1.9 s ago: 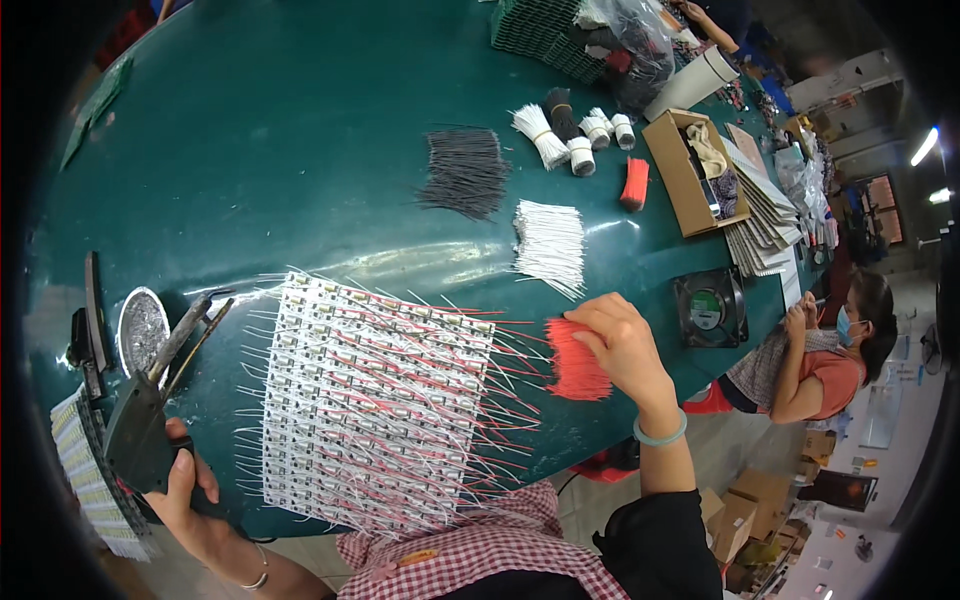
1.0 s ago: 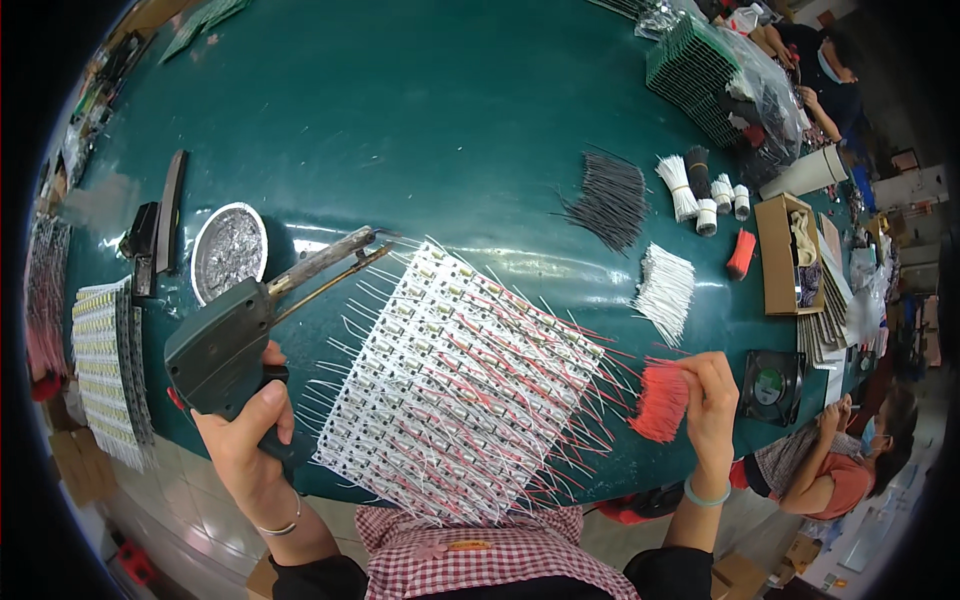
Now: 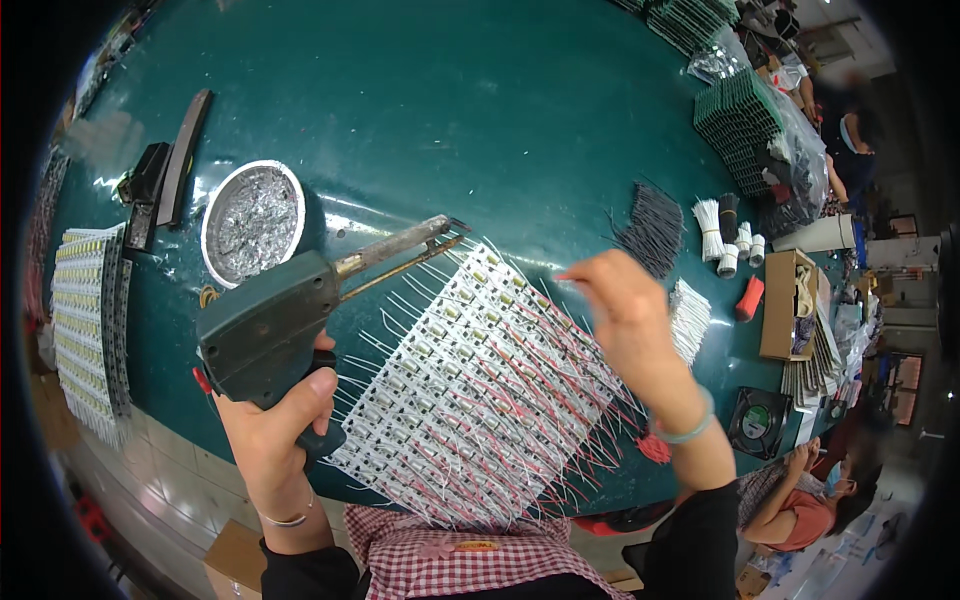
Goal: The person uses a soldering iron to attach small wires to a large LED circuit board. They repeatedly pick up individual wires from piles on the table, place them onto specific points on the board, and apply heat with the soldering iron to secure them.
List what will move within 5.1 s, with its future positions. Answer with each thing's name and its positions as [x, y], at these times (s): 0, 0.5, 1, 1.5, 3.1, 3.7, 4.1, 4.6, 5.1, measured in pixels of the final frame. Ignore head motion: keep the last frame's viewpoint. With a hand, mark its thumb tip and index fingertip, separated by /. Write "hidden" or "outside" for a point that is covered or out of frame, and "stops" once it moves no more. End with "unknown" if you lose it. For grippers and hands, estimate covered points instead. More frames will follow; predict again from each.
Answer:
dark green soldering gun: [279, 316] [296, 315] [316, 315] [331, 323] [411, 350] [410, 347] [405, 350] [98, 324] [259, 365]
small bunch of red wires: [564, 277] [494, 290] [498, 291] [512, 281] [502, 280] [500, 279] [500, 281] [498, 279] [522, 298]
left hand: [322, 378]/[292, 308] [342, 372]/[312, 311] [361, 374]/[328, 313] [374, 376]/[341, 325] [415, 376]/[406, 366] [415, 375]/[404, 360] [410, 377]/[400, 363] [146, 349]/[128, 321] [307, 401]/[268, 352]
right hand: [587, 287]/[576, 278] [516, 295]/[507, 284] [528, 300]/[512, 282] [532, 295]/[523, 280] [522, 296]/[514, 277] [522, 299]/[515, 275] [522, 301]/[514, 275] [522, 300]/[513, 277] [542, 321]/[533, 294]

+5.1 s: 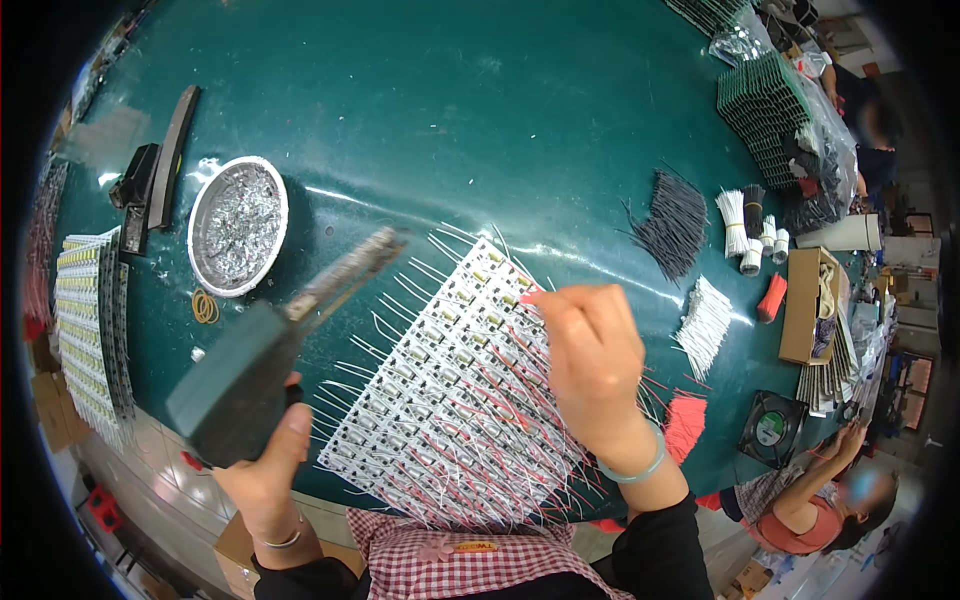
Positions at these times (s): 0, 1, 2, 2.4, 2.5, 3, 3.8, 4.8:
dark green soldering gun: [246, 375] [320, 369] [313, 368] [307, 365] [308, 365] [307, 369] [291, 372] [375, 384]
small bunch of red wires: [528, 300] [515, 274] [546, 252] [616, 220] [629, 220] [602, 226] [580, 243] [496, 290]
left hand: [297, 412]/[256, 361] [358, 405]/[331, 370] [349, 407]/[314, 354] [342, 403]/[304, 349] [344, 403]/[305, 349] [341, 407]/[303, 355] [332, 415]/[294, 361] [388, 413]/[376, 386]
right hand: [549, 324]/[540, 296] [520, 292]/[522, 276] [532, 264]/[544, 265] [608, 231]/[586, 242] [623, 230]/[601, 242] [620, 253]/[614, 238] [597, 265]/[586, 251] [518, 317]/[508, 290]

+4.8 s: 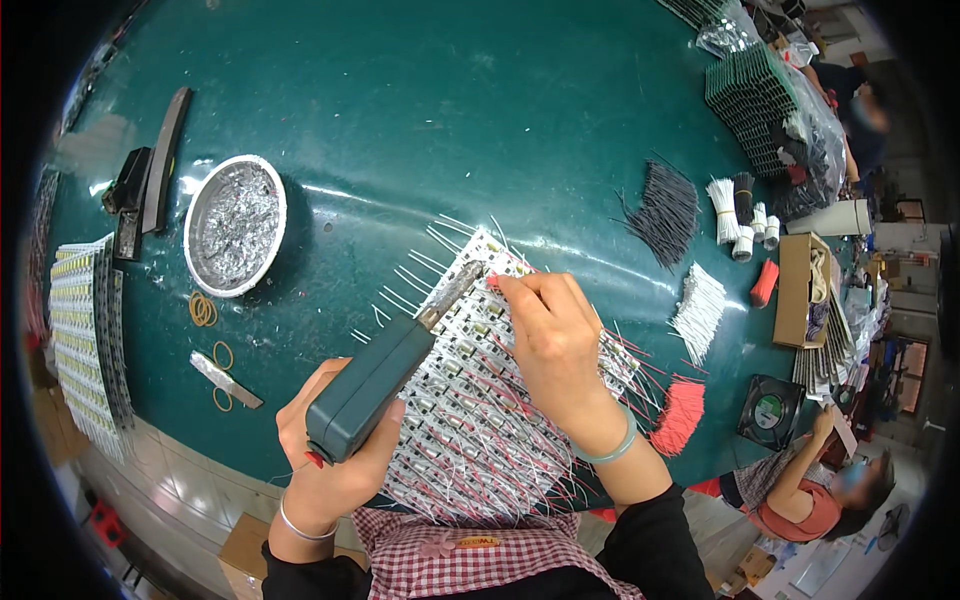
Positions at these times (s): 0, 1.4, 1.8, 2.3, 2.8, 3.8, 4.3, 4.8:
dark green soldering gun: [378, 378] [384, 377] [375, 379] [354, 385] [356, 388] [353, 387] [360, 390] [376, 391]
small bunch of red wires: [494, 280] [491, 283] [493, 283] [488, 302] [478, 304] stops
left hand: [392, 407]/[380, 379] [396, 400]/[384, 386] [390, 404]/[377, 382] [375, 413]/[358, 381] [374, 416]/[362, 390] [372, 414]/[355, 386] [375, 416]/[360, 391] [383, 416]/[373, 399]
right hand: [516, 306]/[505, 280] [510, 302]/[505, 283] [510, 301]/[506, 282] [517, 329]/[506, 301] [505, 316]/[488, 303] [506, 312]/[490, 300] [504, 322]/[493, 301] [499, 325]/[492, 298]

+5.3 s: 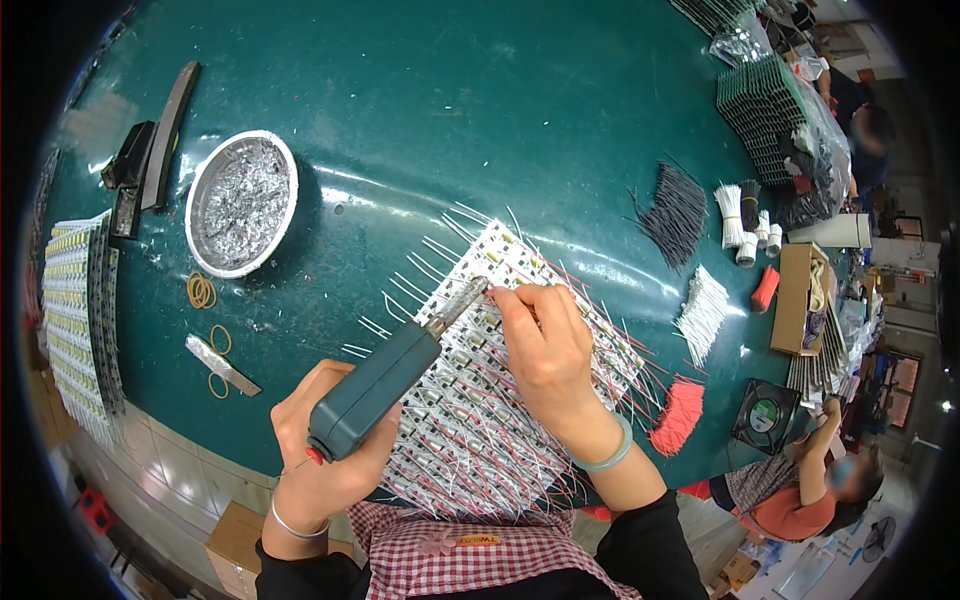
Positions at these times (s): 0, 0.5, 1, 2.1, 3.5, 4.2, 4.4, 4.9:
dark green soldering gun: [382, 379] [375, 381] [381, 379] [337, 380] [358, 384] [378, 381] [379, 382] [355, 382]
small bunch of red wires: [490, 294] [491, 294] [491, 293] [500, 273] [493, 297] stops
left hand: [389, 406]/[377, 391] [384, 406]/[371, 391] [388, 405]/[377, 389] [362, 409]/[345, 376] [375, 411]/[362, 384] [386, 406]/[377, 388] [389, 405]/[379, 388] [365, 407]/[348, 383]
right hand: [509, 319]/[504, 289] [505, 316]/[504, 289] [506, 316]/[503, 287] [500, 293]/[513, 282] [515, 317]/[507, 292] stops

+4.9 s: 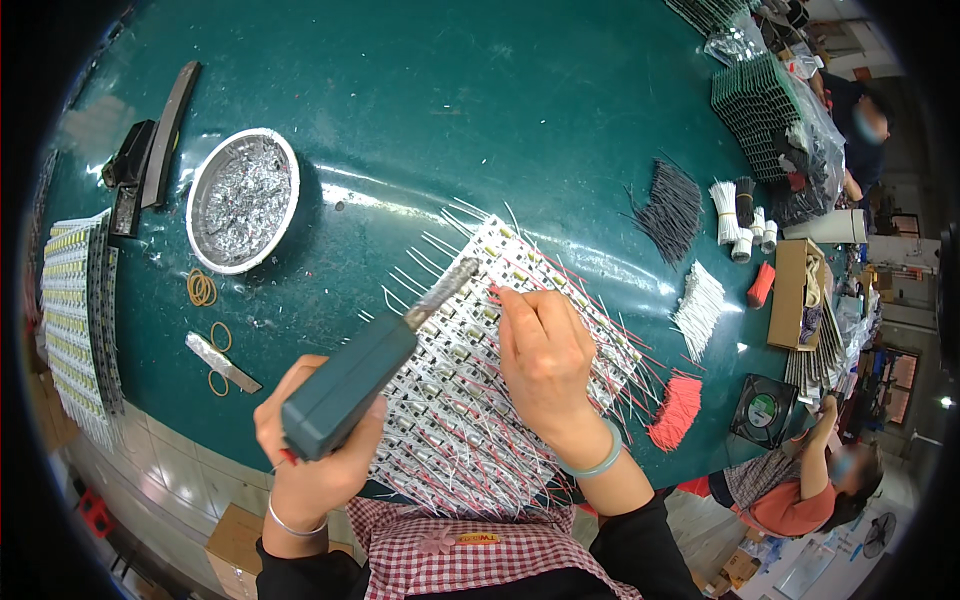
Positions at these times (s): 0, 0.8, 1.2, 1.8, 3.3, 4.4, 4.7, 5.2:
dark green soldering gun: [357, 375] [298, 384] [369, 378] [383, 373] [271, 383] [355, 406] [368, 403] [374, 398]
small bunch of red wires: [495, 291] [499, 286] [497, 286] [493, 284] [506, 331] [475, 307] stops
left hand: [366, 400]/[350, 376] [333, 418]/[300, 381] [384, 409]/[373, 384] [394, 401]/[381, 378] [304, 409]/[263, 369] [371, 431]/[352, 402] [379, 425]/[364, 405] [388, 442]/[353, 389]
right hand: [509, 312]/[508, 291] [516, 306]/[507, 286] [514, 310]/[506, 285] [515, 315]/[507, 283] [536, 358]/[518, 324] [498, 322]/[487, 305] [496, 325]/[487, 309] [497, 336]/[489, 304]

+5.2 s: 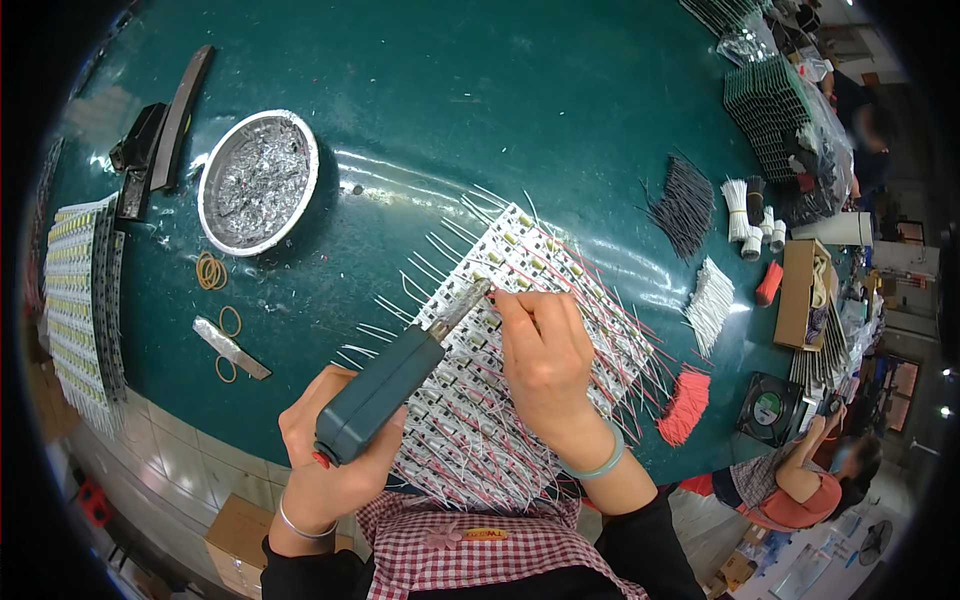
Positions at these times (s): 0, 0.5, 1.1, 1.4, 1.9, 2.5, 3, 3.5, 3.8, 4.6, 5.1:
dark green soldering gun: [387, 385] [368, 398] [332, 402] [334, 407] [326, 404] [325, 402] [335, 408] [356, 410] [354, 410] [316, 413] [325, 407]
small bunch of red wires: [492, 294] [492, 294] [546, 339] [485, 314] [485, 300] [491, 283] [485, 309] [478, 310] [484, 317] [498, 300] [487, 298]
left hand: [400, 430]/[366, 375] [386, 423]/[369, 396] [362, 426]/[343, 395] [360, 428]/[341, 395] [356, 426]/[334, 392] [353, 424]/[331, 391] [361, 431]/[341, 398] [373, 435]/[357, 410] [372, 435]/[355, 408] [344, 434]/[323, 403] [351, 432]/[330, 398]
right hand: [512, 325]/[506, 292] [510, 323]/[505, 293] [568, 354]/[558, 335] [511, 344]/[501, 309] [489, 312]/[496, 306] [498, 294]/[506, 283] [508, 320]/[498, 305] [501, 327]/[491, 313] [508, 337]/[498, 316] [527, 330]/[512, 302] [514, 321]/[493, 293]

